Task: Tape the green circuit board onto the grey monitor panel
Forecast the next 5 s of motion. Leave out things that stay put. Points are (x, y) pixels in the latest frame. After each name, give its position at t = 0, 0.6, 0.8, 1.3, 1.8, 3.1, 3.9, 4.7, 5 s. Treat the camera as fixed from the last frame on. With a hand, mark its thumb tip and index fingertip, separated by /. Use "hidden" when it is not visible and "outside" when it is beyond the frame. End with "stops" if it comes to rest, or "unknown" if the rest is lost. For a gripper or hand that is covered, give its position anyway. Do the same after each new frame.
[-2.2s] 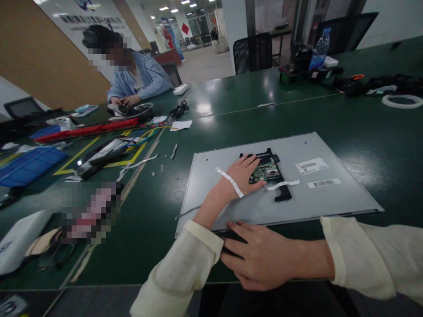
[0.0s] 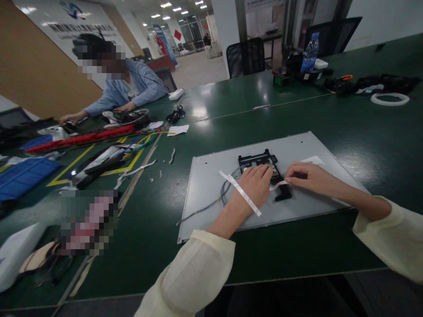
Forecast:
white tape strip: (245, 195) (239, 198) (240, 199) (239, 200) (241, 203) (243, 210) (243, 210) (248, 205) (252, 204)
left hand: (268, 181)/(273, 171) (272, 174)/(278, 167) (287, 188)/(284, 194) (286, 190)/(285, 196) (280, 187)/(282, 178) (283, 196)/(285, 188) (282, 195)/(277, 198) (277, 185)/(268, 192) (277, 185)/(268, 194)
right hand: (287, 181)/(288, 183) (287, 186)/(288, 188) (289, 194)/(286, 193) (289, 190)/(286, 190) (293, 183)/(290, 185) (295, 183)/(289, 180) (293, 192)/(291, 192) (289, 178)/(297, 188) (286, 177)/(299, 185)

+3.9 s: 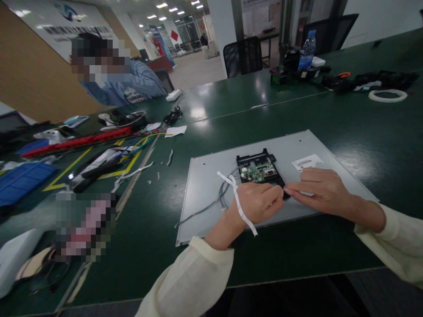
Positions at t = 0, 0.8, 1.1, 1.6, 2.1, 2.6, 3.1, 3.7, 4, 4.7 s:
white tape strip: (285, 188) (281, 183) (280, 182) (278, 182) (277, 183) stops
white tape strip: (241, 211) (246, 206) (251, 205) (255, 203) (253, 202) (251, 204) (250, 203) (249, 203) (254, 198) (274, 153)
left hand: (281, 195)/(275, 198) (276, 184)/(266, 193) (276, 184)/(267, 194) (275, 185)/(268, 192) (272, 186)/(264, 193) (263, 189)/(261, 195) (266, 191)/(262, 195) (264, 190)/(262, 195) (268, 194)/(264, 196) (277, 198)/(276, 199)
right hand: (291, 191)/(290, 191) (287, 178)/(296, 187) (285, 177)/(298, 185) (285, 179)/(296, 185) (287, 179)/(298, 180) (296, 173)/(299, 176) (281, 210)/(269, 203) (279, 230)/(261, 227) (288, 202)/(284, 217) (298, 161)/(292, 157)

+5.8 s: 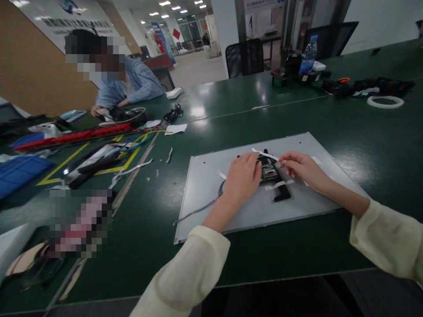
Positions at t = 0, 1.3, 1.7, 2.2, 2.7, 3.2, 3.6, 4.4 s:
white tape strip: (223, 175) (223, 175) (223, 175) (228, 183) (228, 184) (220, 184) (224, 192) (220, 187)
left hand: (261, 166)/(263, 157) (257, 158)/(262, 153) (251, 156)/(256, 149) (219, 164)/(217, 171) (222, 174)/(219, 175) (219, 170)/(217, 163) (227, 176)/(228, 176) (226, 178)/(227, 178)
right hand: (283, 164)/(280, 162) (281, 165)/(279, 165) (284, 167)/(282, 168) (277, 177)/(271, 175) (276, 183)/(268, 180) (274, 188)/(264, 182) (256, 223)/(239, 201) (238, 238)/(224, 210)

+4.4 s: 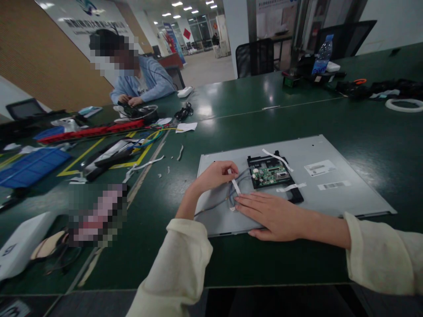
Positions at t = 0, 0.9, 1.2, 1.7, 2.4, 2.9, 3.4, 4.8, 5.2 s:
grey monitor panel: (286, 185) (286, 185) (286, 185) (286, 185) (286, 185) (286, 185) (286, 185) (294, 170) (322, 157)
green circuit board in black bracket: (270, 173) (270, 173) (270, 173) (270, 173) (270, 173) (270, 173) (270, 173) (278, 162) (307, 145)
white tape strip: (291, 187) (291, 187) (291, 187) (291, 187) (291, 187) (291, 187) (291, 187) (296, 176) (320, 159)
white tape strip: (279, 158) (279, 158) (279, 158) (279, 158) (279, 158) (279, 158) (279, 158) (288, 150) (321, 137)
white tape strip: (235, 185) (235, 185) (233, 182) (234, 186) (233, 186) (230, 184) (235, 188) (240, 168) (270, 142)
left hand: (237, 177)/(238, 176) (237, 177)/(235, 177) (234, 173)/(233, 174) (236, 180)/(235, 182) (231, 181)/(230, 181) (225, 174)/(225, 174) (237, 184)/(232, 184) (216, 158)/(215, 160) (221, 160)/(219, 161)

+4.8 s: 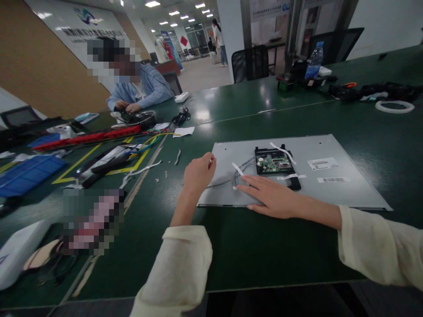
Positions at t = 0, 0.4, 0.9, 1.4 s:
grey monitor panel: (291, 171) (319, 157) (357, 152) (388, 148)
green circuit board in black bracket: (275, 164) (303, 146) (340, 141) (380, 143)
white tape strip: (291, 176) (315, 159) (349, 155) (382, 159)
white tape strip: (284, 151) (316, 138) (360, 137) (411, 144)
white tape strip: (238, 170) (267, 144) (303, 130) (345, 125)
left hand: (215, 162)/(213, 163) (219, 163)/(217, 164) (224, 165)/(222, 168) (228, 169)/(225, 173)
right hand: (251, 210)/(239, 188) (270, 171)/(264, 154) (294, 149)/(294, 137) (323, 139)/(331, 129)

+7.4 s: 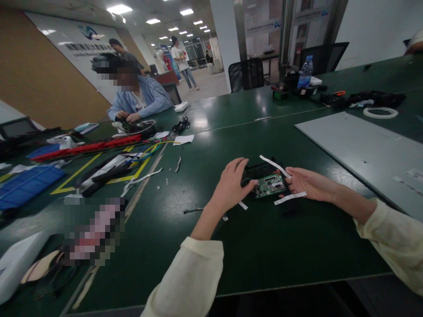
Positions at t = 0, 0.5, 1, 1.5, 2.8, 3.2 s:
grey monitor panel: (375, 151) (375, 151) (375, 151) (375, 151) (365, 156) (345, 163)
white tape strip: (242, 204) (222, 194) (222, 194) (222, 194) (221, 195) (217, 193)
left hand: (254, 183)/(249, 162) (271, 203)/(261, 170) (271, 203)/(261, 168) (271, 203)/(260, 168) (271, 201)/(262, 170) (267, 199)/(259, 167)
right hand: (287, 171)/(277, 176) (285, 171)/(275, 179) (286, 171)/(273, 177) (327, 150)/(332, 144) (316, 157)/(321, 150) (298, 170)/(298, 157)

